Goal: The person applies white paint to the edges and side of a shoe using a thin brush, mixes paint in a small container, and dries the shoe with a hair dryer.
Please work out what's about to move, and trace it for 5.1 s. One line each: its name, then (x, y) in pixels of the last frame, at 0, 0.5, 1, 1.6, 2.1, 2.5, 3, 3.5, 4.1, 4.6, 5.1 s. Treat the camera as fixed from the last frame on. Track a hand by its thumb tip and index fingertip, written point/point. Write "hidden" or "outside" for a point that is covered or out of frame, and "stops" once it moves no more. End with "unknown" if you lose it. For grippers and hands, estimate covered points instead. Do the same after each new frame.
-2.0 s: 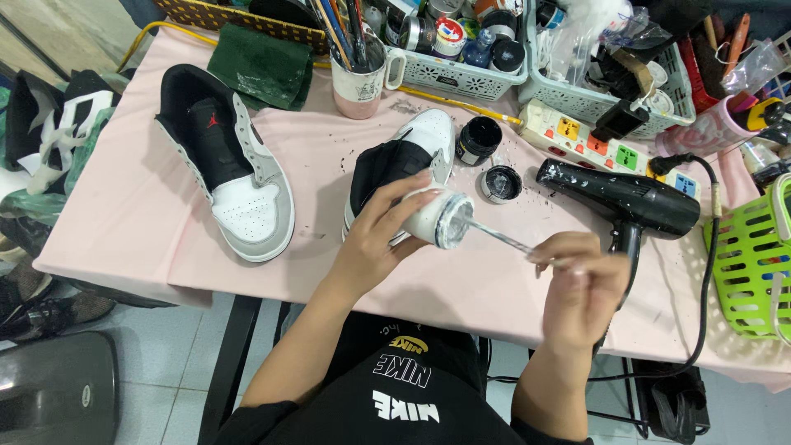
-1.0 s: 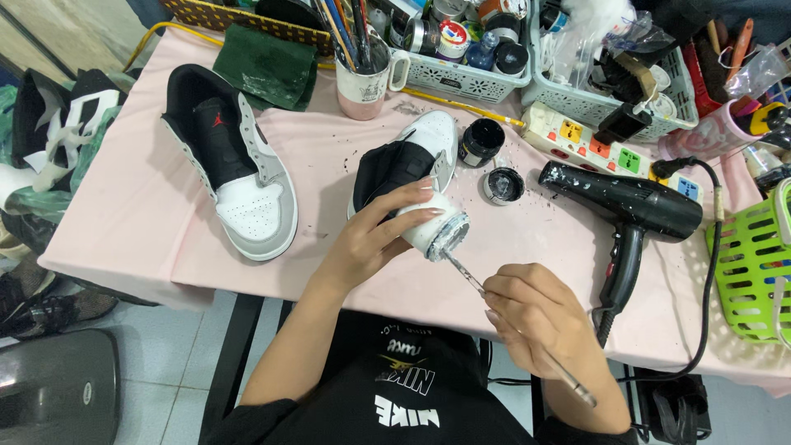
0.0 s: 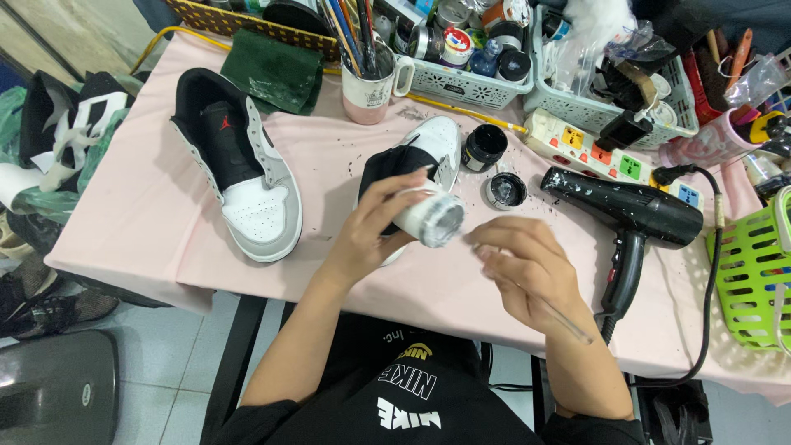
small white paint jar: (429, 214) (412, 206) (400, 213) (388, 211) (385, 212) (374, 215) (375, 215) (384, 192) (332, 162) (324, 161) (325, 161)
thin paintbrush: (525, 290) (501, 280) (479, 272) (464, 261) (464, 270) (511, 271) (525, 215) (513, 202) (488, 54) (395, 31) (392, 24)
left hand: (422, 236)/(423, 195) (406, 229)/(404, 183) (396, 233)/(388, 190) (387, 230)/(376, 186) (384, 234)/(374, 183) (336, 235)/(354, 173) (327, 208)/(363, 182) (341, 187)/(373, 163) (289, 162)/(313, 141) (279, 158)/(312, 142) (281, 157)/(315, 142)
right hand: (481, 258)/(489, 254) (461, 249)/(465, 244) (448, 252)/(451, 248) (434, 248)/(433, 239) (445, 269)/(434, 261) (481, 250)/(490, 251) (560, 199)/(546, 220) (524, 195)/(519, 200) (464, 52)/(472, 57) (385, 47)/(390, 47) (385, 29)/(392, 25)

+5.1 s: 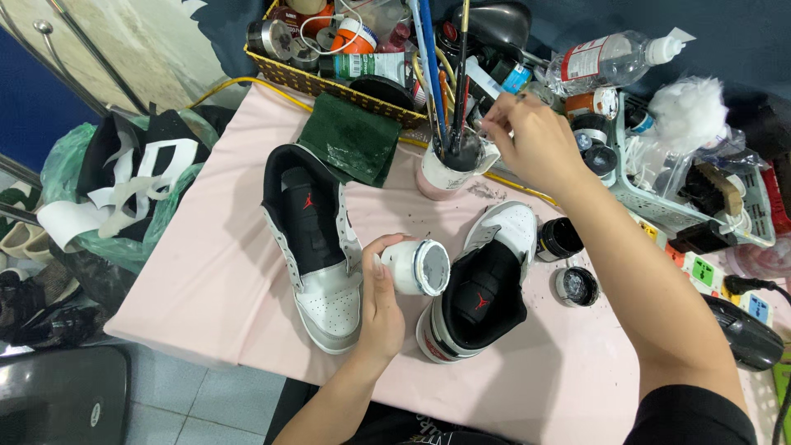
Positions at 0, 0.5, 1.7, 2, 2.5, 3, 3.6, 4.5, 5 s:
small white paint jar: (415, 267) (413, 258) (417, 249) (417, 250) (418, 250) (421, 253) (417, 259) stops
thin paintbrush: (494, 122) (492, 131) (505, 121) (492, 129) (489, 129) (492, 126) (500, 125) (498, 140) (506, 132)
left hand: (374, 264)/(402, 240) (380, 265)/(391, 236) (432, 274)/(392, 227) (433, 273)/(394, 227) (435, 273)/(397, 227) (436, 273)/(403, 231) (426, 276)/(398, 240) (371, 233)/(353, 181) (324, 133)/(299, 130)
right hand: (486, 126)/(493, 122) (489, 137)/(494, 135) (496, 119)/(509, 118) (481, 138)/(497, 134) (469, 141)/(489, 147) (481, 129)/(502, 132) (492, 125)/(506, 119) (487, 146)/(506, 141) (494, 135)/(510, 127)

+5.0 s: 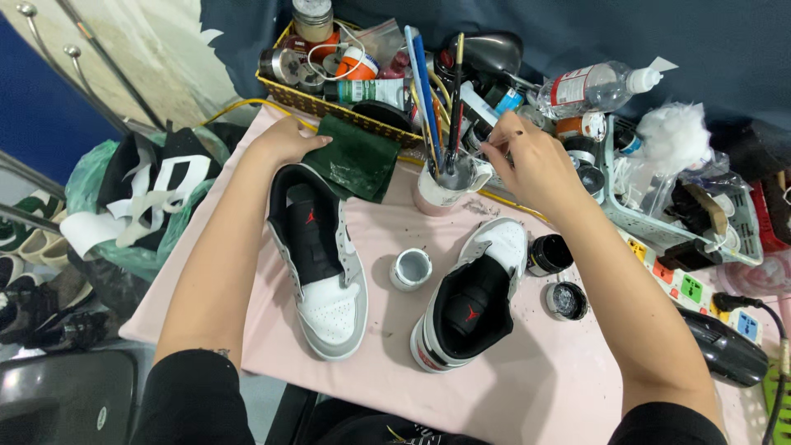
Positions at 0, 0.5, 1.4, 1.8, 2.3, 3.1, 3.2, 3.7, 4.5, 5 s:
thin paintbrush: (494, 147) (491, 158) (503, 142) (570, 165) (456, 240) (452, 286) (454, 288) (496, 315) (486, 299) (497, 277)
dark green cloth: (353, 158) (348, 150) (355, 153) (369, 190) (404, 187) (413, 190) (417, 191) (231, 119) (400, 204) (398, 205)
left hand: (326, 144)/(303, 140) (328, 135)/(327, 131) (331, 158)/(333, 145) (346, 208)/(352, 185) (333, 212)/(375, 183) (383, 207)/(417, 193) (386, 202)/(417, 191) (226, 142)/(256, 114) (361, 220)/(378, 196) (361, 217)/(382, 200)
right hand: (484, 150)/(499, 143) (483, 162)/(498, 150) (489, 143)/(508, 145) (570, 155)/(588, 162) (469, 258)/(474, 253) (466, 289)/(447, 304) (468, 294)/(448, 306) (515, 337)/(489, 328) (500, 319)/(496, 297) (525, 308)/(516, 286)

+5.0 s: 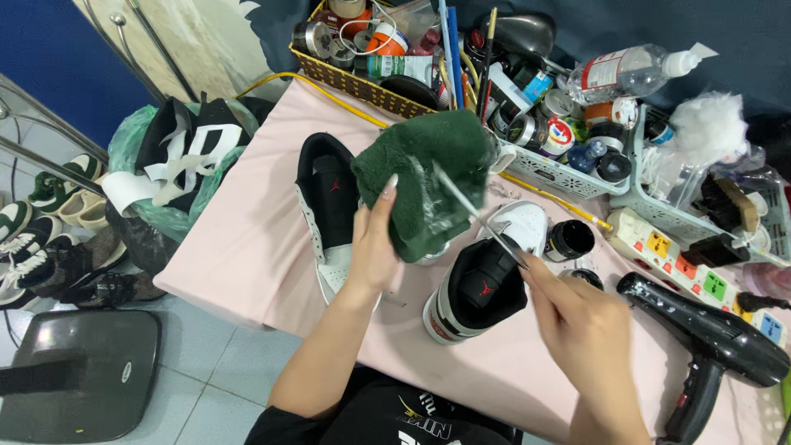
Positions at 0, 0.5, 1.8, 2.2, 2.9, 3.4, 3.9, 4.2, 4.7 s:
small white paint jar: (431, 247) (431, 247) (450, 220) (541, 308) (544, 316) (541, 313) (541, 314) (539, 313) (533, 300)
thin paintbrush: (515, 255) (625, 267) (697, 361) (703, 436) (634, 410) (630, 416) (653, 402) (636, 406) (671, 360)
dark green cloth: (424, 179) (380, 104) (418, 150) stops
left hand: (387, 187)/(408, 174) (338, 78)/(357, 86) (459, 250)/(437, 207) (537, 334)/(539, 284) (534, 339)/(550, 290) (531, 336)/(547, 288) (532, 336)/(547, 289) (530, 334)/(546, 287) (527, 324)/(538, 275)
right hand: (542, 287)/(534, 264) (636, 288)/(636, 280) (718, 388)/(711, 376) outside (630, 400)/(650, 407) (621, 398)/(649, 405) (639, 377)/(667, 389) (613, 380)/(630, 387) (707, 365)/(694, 374)

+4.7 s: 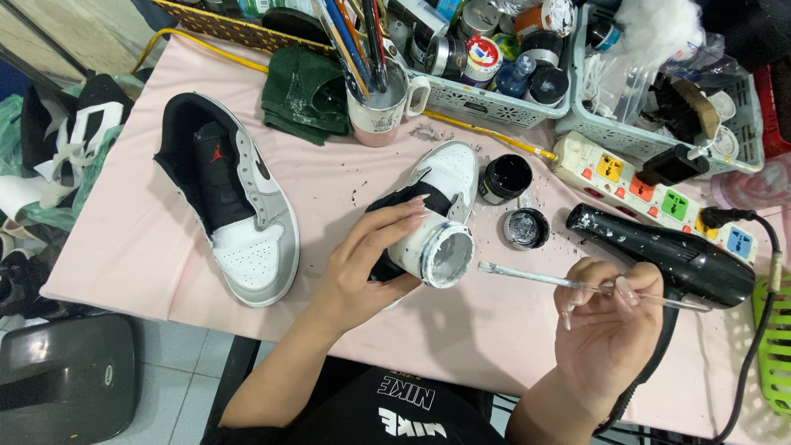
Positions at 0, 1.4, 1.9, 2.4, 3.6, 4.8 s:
small white paint jar: (433, 248) (333, 217) stops
thin paintbrush: (593, 288) (670, 318) (669, 345) (679, 347) (648, 361) (640, 301)
grey, white and black sneaker: (423, 201) (423, 201) (417, 221) (420, 211) (505, 249) (507, 289)
left hand: (430, 276)/(419, 220) (329, 230)/(305, 201) (445, 281)/(424, 258) (386, 246)/(387, 241) (462, 346)/(444, 333) (440, 263)/(485, 269)
right hand: (629, 288)/(617, 300) (700, 336)/(677, 346) (696, 361)/(680, 370) (708, 374)/(687, 369) (544, 318)/(624, 347) (598, 274)/(601, 200)

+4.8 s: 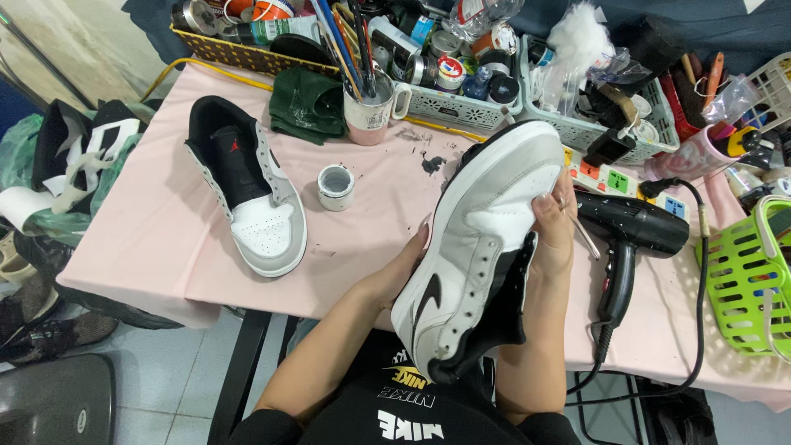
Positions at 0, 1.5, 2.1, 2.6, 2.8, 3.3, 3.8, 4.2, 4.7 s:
thin paintbrush: (576, 222) (532, 238) (581, 245) (578, 331) (570, 335) (555, 340) stops
grey, white and black sneaker: (480, 247) (458, 203) (459, 196) (449, 178) (452, 179) stops
left hand: (422, 226)/(460, 237) (420, 212)/(418, 217) (438, 218)/(412, 211) (442, 202)/(397, 194) (445, 203)/(397, 192) (455, 208)/(398, 189) stops
right hand: (542, 199)/(540, 156) (502, 239)/(523, 247) (614, 273)/(578, 247) (588, 340)/(559, 324) (581, 340)/(557, 324) (557, 338)/(570, 332) (551, 326)/(563, 323) (559, 334)/(574, 329) (546, 327)/(558, 323)

